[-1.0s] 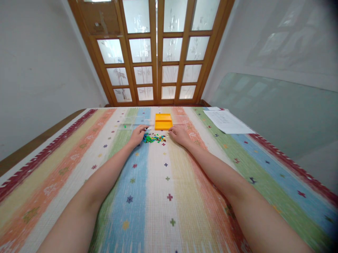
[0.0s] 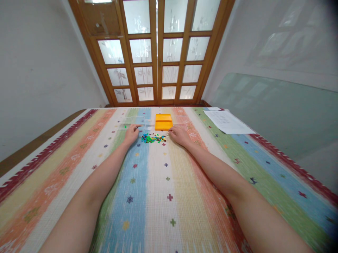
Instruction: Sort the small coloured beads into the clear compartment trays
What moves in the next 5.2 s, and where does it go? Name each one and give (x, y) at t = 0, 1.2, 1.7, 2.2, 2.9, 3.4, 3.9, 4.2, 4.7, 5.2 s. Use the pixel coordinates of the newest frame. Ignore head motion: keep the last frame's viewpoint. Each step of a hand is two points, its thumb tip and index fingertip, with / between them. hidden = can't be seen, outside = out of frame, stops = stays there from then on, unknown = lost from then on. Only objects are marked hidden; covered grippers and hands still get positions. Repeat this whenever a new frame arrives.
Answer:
small black bead: hidden (148, 136) (146, 129) (137, 129) (137, 129) (137, 129) hidden hidden hidden hidden
small green bead: hidden hidden (143, 131) (129, 126) (124, 126) hidden hidden hidden hidden hidden
small blue bead: hidden hidden hidden hidden hidden hidden hidden (163, 129) (178, 125) hidden
left hand: (138, 130)/(142, 126) (150, 140)/(152, 139) (147, 132)/(148, 131) (132, 126)/(134, 124) (124, 129)/(124, 121) (128, 128)/(128, 121) (146, 135)/(151, 134) (152, 139)/(156, 139) stops
right hand: (170, 132)/(169, 133) (168, 133)/(166, 134) (163, 136)/(160, 137) (158, 144)/(152, 144) (157, 145)/(153, 143) (158, 146)/(153, 146) (158, 144)/(155, 145) (167, 132)/(162, 131) (180, 126)/(177, 125) (177, 127)/(174, 127)

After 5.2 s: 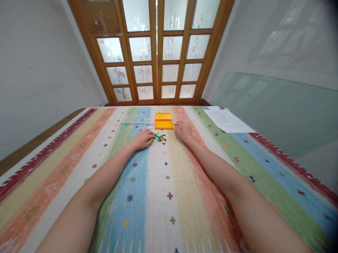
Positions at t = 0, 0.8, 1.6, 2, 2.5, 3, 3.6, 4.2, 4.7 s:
left hand: (154, 140)/(157, 140) (146, 127)/(147, 123) (151, 137)/(152, 138) (153, 138)/(152, 139) (152, 141)/(152, 141) (154, 140)/(154, 140) (154, 139)/(156, 138) (143, 131)/(146, 132) (142, 132)/(144, 132)
right hand: (177, 126)/(174, 126) (169, 129)/(167, 130) (162, 135)/(160, 136) (163, 136)/(160, 136) (165, 135)/(162, 136) (164, 138)/(163, 138) (167, 138)/(164, 138) (165, 132)/(164, 133) (159, 126)/(155, 125)

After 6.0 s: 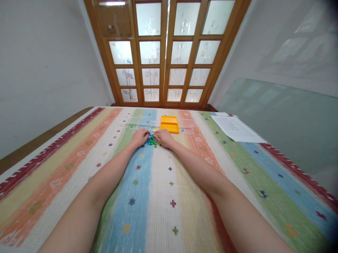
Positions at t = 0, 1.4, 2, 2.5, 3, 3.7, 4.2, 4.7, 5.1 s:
small green bead: hidden hidden hidden hidden (150, 136) (143, 129) (129, 124) hidden hidden
left hand: (148, 135)/(150, 135) (148, 135)/(150, 135) (151, 136)/(154, 137) (148, 137)/(153, 137) (149, 137)/(153, 136) (143, 131)/(145, 131) (129, 126)/(129, 122) (149, 137)/(152, 137) (149, 137)/(154, 137)
right hand: (153, 136)/(154, 138) (153, 136)/(151, 137) (165, 126)/(162, 125) (163, 127)/(161, 129) (162, 128)/(161, 130) (158, 131)/(158, 133) stops

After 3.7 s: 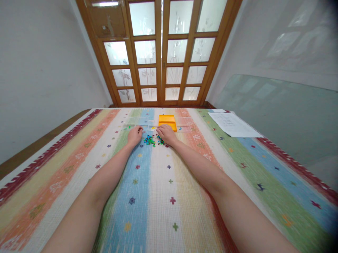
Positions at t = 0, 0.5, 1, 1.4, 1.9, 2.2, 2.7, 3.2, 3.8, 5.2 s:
small green bead: (141, 129) (127, 124) hidden hidden hidden hidden hidden hidden hidden hidden
small black bead: hidden hidden hidden hidden hidden (150, 134) (148, 130) (137, 125) hidden hidden
left hand: (142, 130)/(144, 130) (128, 127)/(128, 123) (147, 136)/(150, 136) (148, 137)/(152, 136) (148, 136)/(153, 136) (149, 137)/(153, 136) (146, 132)/(151, 131) (136, 129)/(139, 125) (145, 140)/(147, 139) (144, 134)/(146, 135)
right hand: (157, 130)/(156, 132) (157, 131)/(156, 133) (156, 131)/(156, 133) (156, 131)/(156, 133) (156, 132)/(156, 134) (156, 132)/(157, 134) (156, 132)/(157, 134) (156, 132)/(157, 135) (156, 132)/(157, 135) (150, 140)/(147, 139)

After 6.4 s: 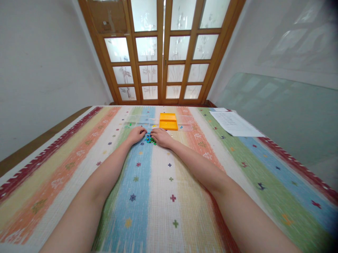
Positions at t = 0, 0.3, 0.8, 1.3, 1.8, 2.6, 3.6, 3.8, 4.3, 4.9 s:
small blue bead: (151, 134) (158, 126) (187, 120) hidden hidden hidden hidden hidden hidden hidden
small black bead: hidden hidden hidden hidden hidden hidden hidden hidden (167, 132) (158, 130)
left hand: (145, 133)/(147, 134) (145, 132)/(147, 134) (145, 132)/(147, 134) (145, 132)/(147, 134) (145, 133)/(147, 134) (145, 133)/(147, 134) (146, 133)/(148, 134) (148, 133)/(150, 134) (155, 136)/(156, 137) (158, 132)/(158, 132)
right hand: (151, 137)/(149, 137) (158, 127)/(157, 129) (187, 118)/(184, 121) (173, 125)/(172, 128) (173, 135)/(172, 134) (172, 130)/(169, 131) (172, 133)/(170, 134) (171, 136)/(169, 136) (170, 136)/(168, 135) (161, 133)/(159, 134)

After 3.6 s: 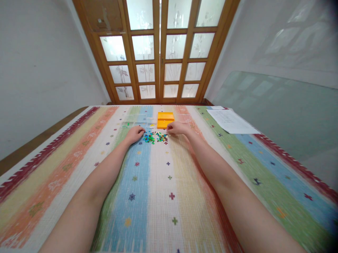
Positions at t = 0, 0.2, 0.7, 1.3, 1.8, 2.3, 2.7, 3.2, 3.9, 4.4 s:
small black bead: hidden hidden (165, 130) (156, 130) (146, 126) (136, 122) hidden hidden hidden hidden
small yellow bead: hidden hidden hidden hidden hidden hidden hidden hidden (152, 136) (144, 125)
left hand: (144, 132)/(146, 133) (146, 132)/(148, 134) (153, 135)/(155, 136) (156, 131)/(156, 131) (147, 125)/(147, 127) (137, 124)/(137, 121) (147, 135)/(148, 135) (148, 139)/(151, 138) (152, 139)/(151, 140) (144, 128)/(145, 127)
right hand: (170, 132)/(168, 133) (169, 135)/(167, 135) (168, 134)/(166, 134) (159, 132)/(157, 133) stops

